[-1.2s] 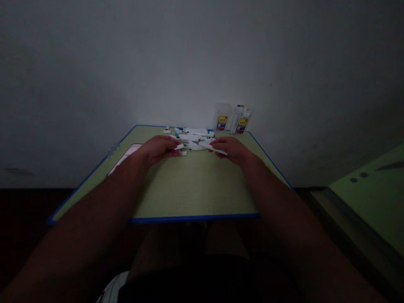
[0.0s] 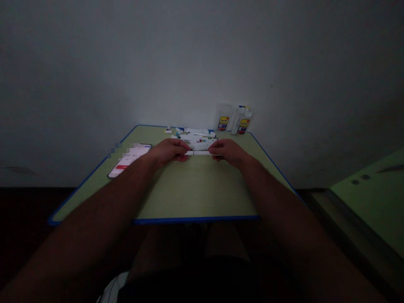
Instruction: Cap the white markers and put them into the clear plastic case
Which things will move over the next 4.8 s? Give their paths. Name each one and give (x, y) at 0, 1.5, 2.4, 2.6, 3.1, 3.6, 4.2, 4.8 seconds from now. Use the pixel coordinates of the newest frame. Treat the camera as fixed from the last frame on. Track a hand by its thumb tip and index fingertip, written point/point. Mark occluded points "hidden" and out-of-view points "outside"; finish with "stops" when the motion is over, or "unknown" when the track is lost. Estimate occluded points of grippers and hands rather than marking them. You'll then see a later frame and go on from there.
white marker with pink-red ends: (207, 152) (202, 145) (204, 149) (203, 148) (206, 148) (206, 147) (206, 148) (216, 135)
white cap with pink-red end: (189, 152) (184, 148) (187, 149) (186, 148) (189, 149) (190, 148) (193, 147) (208, 127)
right hand: (208, 152)/(210, 151) (207, 151)/(204, 142) (212, 153)/(209, 148) (211, 151)/(209, 149) (212, 149)/(210, 148) (212, 149)/(210, 146) (209, 151)/(207, 147) (217, 141)/(219, 139)

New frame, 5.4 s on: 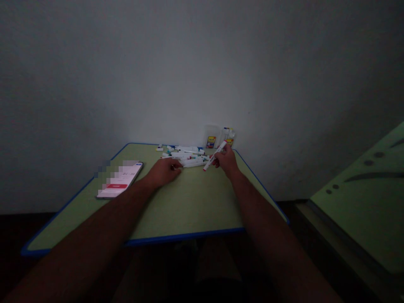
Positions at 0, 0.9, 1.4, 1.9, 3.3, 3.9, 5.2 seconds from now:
white marker with pink-red ends: (215, 156) (236, 136) (248, 116) (238, 125) (229, 138) stops
white cap with pink-red end: (224, 144) (246, 125) (263, 105) (248, 114) hidden hidden (234, 131)
left hand: (180, 171)/(182, 168) (183, 176)/(185, 177) (184, 177)/(184, 178) (184, 177)/(185, 178) (184, 177)/(185, 179) (184, 178)/(185, 179) (173, 167)/(172, 168)
right hand: (213, 154)/(218, 146) (241, 129)/(245, 123) (256, 105)/(257, 103) (244, 115)/(244, 114) (234, 130)/(233, 129) (234, 131)/(232, 128) (211, 155)/(210, 157)

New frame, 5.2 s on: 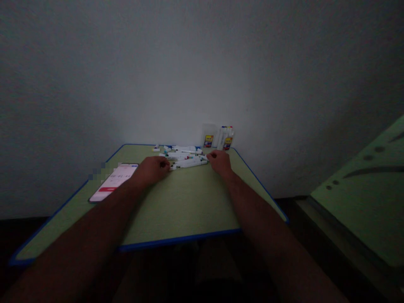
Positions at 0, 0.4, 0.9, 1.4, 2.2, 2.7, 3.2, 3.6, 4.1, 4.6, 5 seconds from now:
left hand: (170, 168)/(169, 168) (168, 166)/(168, 166) (169, 167)/(168, 169) (169, 166)/(169, 168) (159, 159)/(163, 158) (153, 156)/(155, 153) (151, 157)/(153, 153) (150, 157)/(154, 153) (151, 158)/(156, 154) (153, 158)/(156, 155) (154, 160)/(158, 156)
right hand: (208, 155)/(207, 157) (220, 149)/(225, 147) (218, 150)/(230, 148) (217, 150)/(230, 147) (216, 152)/(215, 151) (212, 154)/(209, 152) (202, 166)/(196, 159) (201, 169)/(195, 162) (200, 169)/(197, 168) (197, 166)/(197, 162) (197, 159)/(198, 160)

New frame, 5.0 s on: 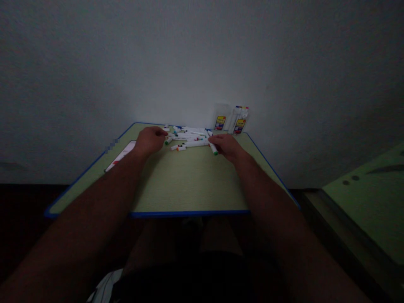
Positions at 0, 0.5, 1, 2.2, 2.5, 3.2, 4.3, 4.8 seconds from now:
white cap with green end: (168, 141) (168, 141) (168, 141) (166, 138) (166, 138) (179, 145) stops
left hand: (164, 138)/(168, 136) (161, 138)/(165, 134) (146, 128)/(153, 122) (168, 150)/(171, 141) (169, 146)/(172, 139) (182, 143)/(179, 142) stops

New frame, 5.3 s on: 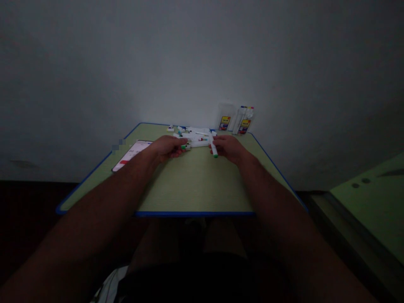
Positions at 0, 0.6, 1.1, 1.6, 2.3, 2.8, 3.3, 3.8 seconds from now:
white marker with green ends: (213, 146) (214, 145) (210, 146) (206, 147) (205, 149) (204, 149) (201, 143) (203, 143)
left hand: (187, 142)/(184, 145) (186, 144)/(184, 143) (185, 145)/(184, 145) (189, 147)/(186, 148) (190, 151)/(190, 150) (190, 150)/(190, 149) (185, 145)/(185, 143) (186, 144)/(185, 143)

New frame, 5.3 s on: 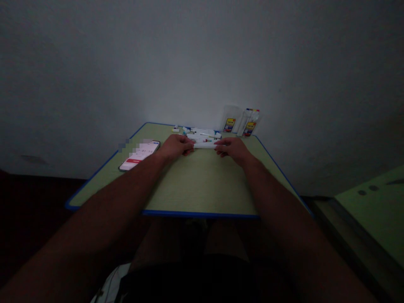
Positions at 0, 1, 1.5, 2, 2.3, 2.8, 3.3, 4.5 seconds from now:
white marker with green ends: (206, 146) (208, 145) (208, 145) (208, 146) (208, 145) (208, 145) (209, 144) (214, 138)
right hand: (214, 148)/(214, 145) (214, 148)/(216, 145) (214, 147)/(217, 144) (215, 147)/(216, 145) (214, 147)/(216, 145) (215, 147)/(215, 144) (215, 147)/(217, 142) (223, 137)/(227, 133)

